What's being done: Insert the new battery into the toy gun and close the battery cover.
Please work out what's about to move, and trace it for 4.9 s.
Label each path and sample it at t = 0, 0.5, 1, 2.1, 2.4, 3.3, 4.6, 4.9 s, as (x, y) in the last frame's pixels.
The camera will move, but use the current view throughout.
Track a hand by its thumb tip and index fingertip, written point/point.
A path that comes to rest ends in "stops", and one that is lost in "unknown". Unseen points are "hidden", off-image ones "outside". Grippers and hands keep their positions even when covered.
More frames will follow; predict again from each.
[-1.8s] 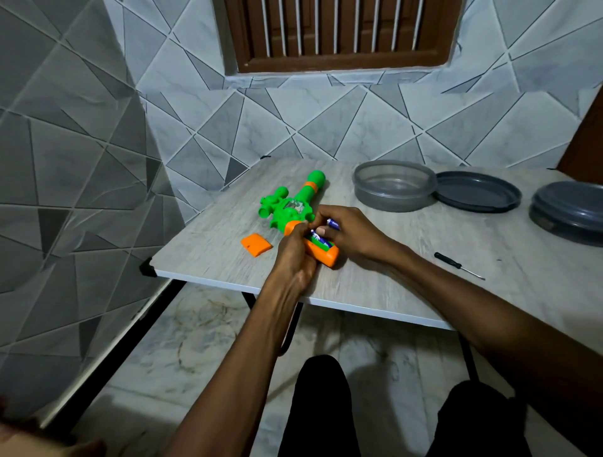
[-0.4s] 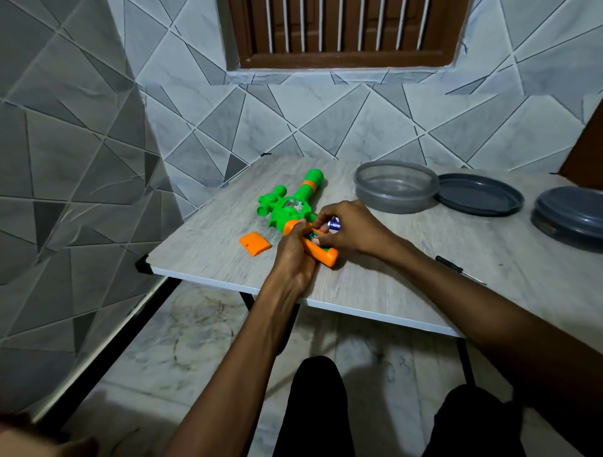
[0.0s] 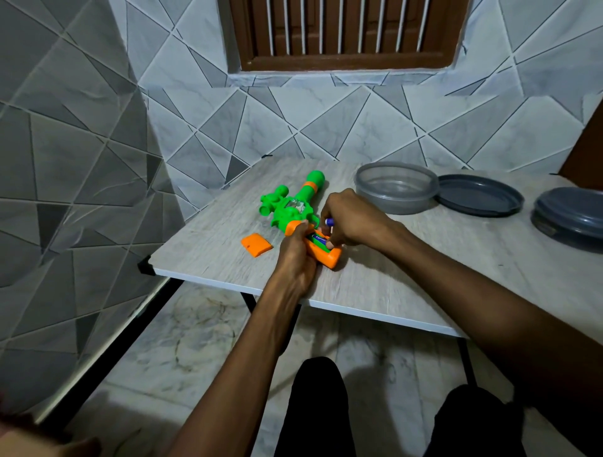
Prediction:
blue AA battery: (320, 240) (319, 237) (317, 229) (326, 229) (321, 228) (322, 239) hidden (311, 240)
blue AA battery: (330, 222) (338, 226) (337, 214) (342, 208) (334, 224) (350, 217) (327, 231) (329, 223)
left hand: (314, 225)/(319, 222) (310, 224)/(317, 224) (310, 225)/(319, 223) (312, 228)/(315, 223) (315, 230)/(319, 225) (316, 228)/(318, 223) (294, 223)/(316, 221) (290, 222)/(315, 221)
right hand: (329, 237)/(327, 220) (341, 232)/(315, 227) (322, 221)/(313, 226) (321, 225)/(318, 212) (316, 240)/(311, 222) (328, 210)/(325, 225) (312, 238)/(312, 239) (315, 247)/(309, 236)

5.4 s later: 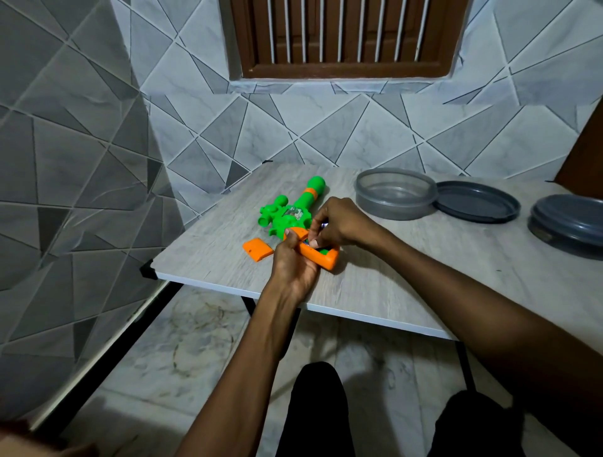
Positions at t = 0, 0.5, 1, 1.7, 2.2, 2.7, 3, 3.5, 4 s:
green and orange toy gun: (296, 218) (296, 218) (298, 218) (297, 218) (295, 217) (296, 217) (295, 217) (305, 220) (310, 218)
blue AA battery: (335, 228) (341, 228) (326, 241) (320, 243) (315, 245) (313, 242) (313, 242) (333, 248) (337, 254)
left hand: (294, 229)/(308, 225) (291, 228)/(319, 226) (293, 227)/(315, 223) (294, 229)/(311, 225) (293, 228)/(313, 225) (294, 227)/(310, 224) (295, 228)/(311, 226) (310, 229)/(325, 231) (317, 233)/(326, 241)
right hand: (311, 247)/(310, 238) (334, 223)/(323, 211) (319, 230)/(319, 222) (309, 243)/(312, 241) (322, 255)/(315, 240) (325, 247)/(318, 242) (331, 259)/(314, 252) (359, 250)/(355, 243) (337, 277)/(340, 256)

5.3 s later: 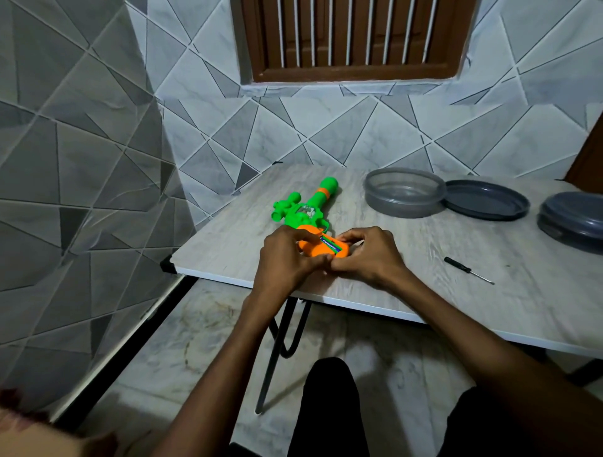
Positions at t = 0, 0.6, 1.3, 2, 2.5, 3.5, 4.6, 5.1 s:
green and orange toy gun: (308, 216) (307, 220) (306, 220) (305, 219) (331, 215) (339, 219) (344, 221) (334, 219)
orange battery cover: (318, 250) (321, 256) (326, 250) (329, 247) (351, 254) (368, 259) (374, 259) (360, 260)
small black screwdriver: (466, 269) (466, 269) (466, 269) (466, 269) (453, 261) (524, 252) (515, 259) (392, 248)
left hand: (333, 257)/(319, 238) (320, 249)/(316, 240) (327, 245)/(314, 240) (327, 240)/(330, 237) (355, 250)/(356, 242) (377, 247)/(374, 237) (384, 248)/(380, 236) (343, 232)/(357, 237)
right hand: (329, 264)/(335, 244) (329, 270)/(334, 245) (329, 270)/(333, 247) (331, 264)/(335, 241) (451, 260)/(460, 255) (501, 255)/(498, 255) (501, 262)/(504, 268) (374, 253)/(371, 252)

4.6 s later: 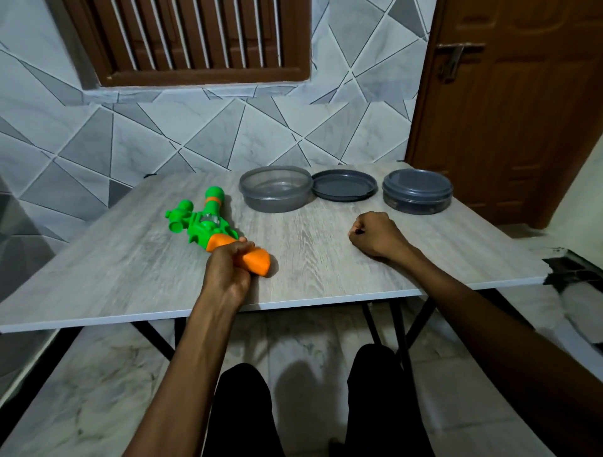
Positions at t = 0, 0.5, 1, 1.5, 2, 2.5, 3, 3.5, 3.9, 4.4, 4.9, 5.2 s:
green and orange toy gun: (209, 227) (200, 226) (177, 229) (174, 230) (176, 231) (173, 233) (168, 233) (169, 234) (170, 232) (174, 232) stops
orange battery cover: (248, 258) (234, 262) (217, 266) (214, 263) (219, 263) (216, 260) (213, 261) (214, 262) (215, 261) (219, 261) stops
small black screwdriver: (360, 232) (245, 245) (216, 250) (224, 260) (218, 249) (211, 237) (183, 232) (182, 235) (183, 237) (191, 241) (190, 243) (190, 245)
left hand: (254, 245)/(249, 235) (208, 238)/(230, 240) (195, 238)/(225, 239) (192, 240)/(212, 242) (190, 235)/(210, 247) (188, 239)/(200, 236) (186, 240)/(194, 239) (188, 240)/(197, 236) (189, 239)/(199, 237) (189, 240)/(204, 234) (192, 242)/(207, 237) (190, 243)/(201, 241)
right hand: (354, 236)/(358, 241) (239, 253)/(238, 252) (214, 255)/(214, 255) (217, 266)/(209, 259) (218, 256)/(213, 253) (210, 217)/(193, 223) (199, 218)/(199, 209) (198, 222)/(193, 213) (191, 219)/(204, 222) (206, 229)/(204, 220) (208, 232)/(206, 235) (189, 226)/(214, 223)

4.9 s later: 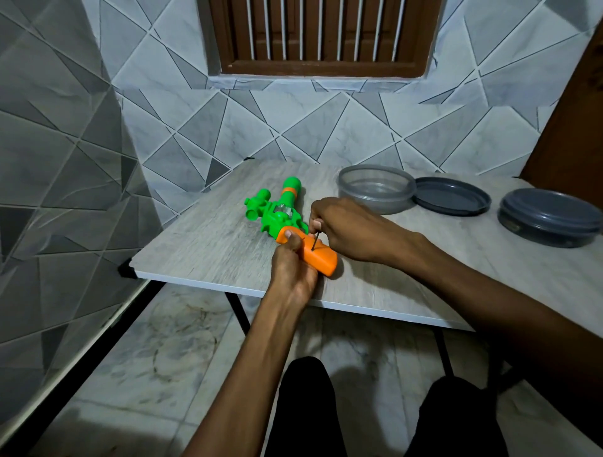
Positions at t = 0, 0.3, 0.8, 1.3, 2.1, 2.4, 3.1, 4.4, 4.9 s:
right hand: (321, 225)/(318, 227) (306, 215)/(326, 216) (310, 222)/(318, 217) (318, 227)/(312, 222) (303, 222)/(313, 222) (316, 229)/(320, 231) (316, 230)/(312, 220) (304, 223)/(321, 223) (307, 236)/(310, 227)

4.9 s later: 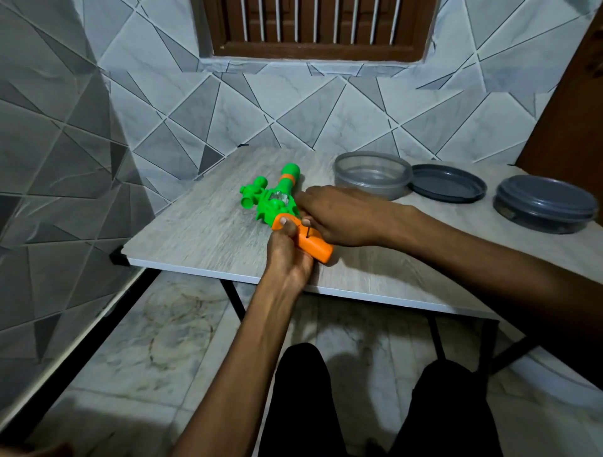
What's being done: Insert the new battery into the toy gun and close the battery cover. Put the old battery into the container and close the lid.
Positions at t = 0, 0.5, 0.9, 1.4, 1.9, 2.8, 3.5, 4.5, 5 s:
green and orange toy gun: (278, 204) (277, 205) (278, 204) (279, 205) (278, 201) (262, 199) stops
orange battery cover: (313, 243) (312, 244) (313, 245) (314, 242) (311, 236) (289, 227) (281, 223) stops
small black screwdriver: (308, 229) (308, 230) (308, 231) (311, 227) (331, 221) (308, 213) (463, 227) (476, 237) (476, 237)
dark grey round lid: (448, 183) (448, 183) (448, 183) (448, 183) (448, 183) (448, 183) (448, 183) (449, 178) (435, 106)
left hand: (295, 215)/(304, 216) (296, 216)/(305, 220) (300, 215)/(307, 216) (291, 219)/(300, 213) (299, 221)/(305, 224) (272, 216)/(267, 234) (419, 224)/(405, 216) (381, 194)/(377, 186) (353, 169)/(341, 172)
right hand: (303, 222)/(306, 213) (305, 223)/(314, 220) (302, 219)/(316, 218) (304, 211)/(323, 210) (320, 221)/(316, 215) (310, 213)/(306, 208) (475, 229)/(467, 228) (448, 196)/(448, 195) (462, 109)/(464, 103)

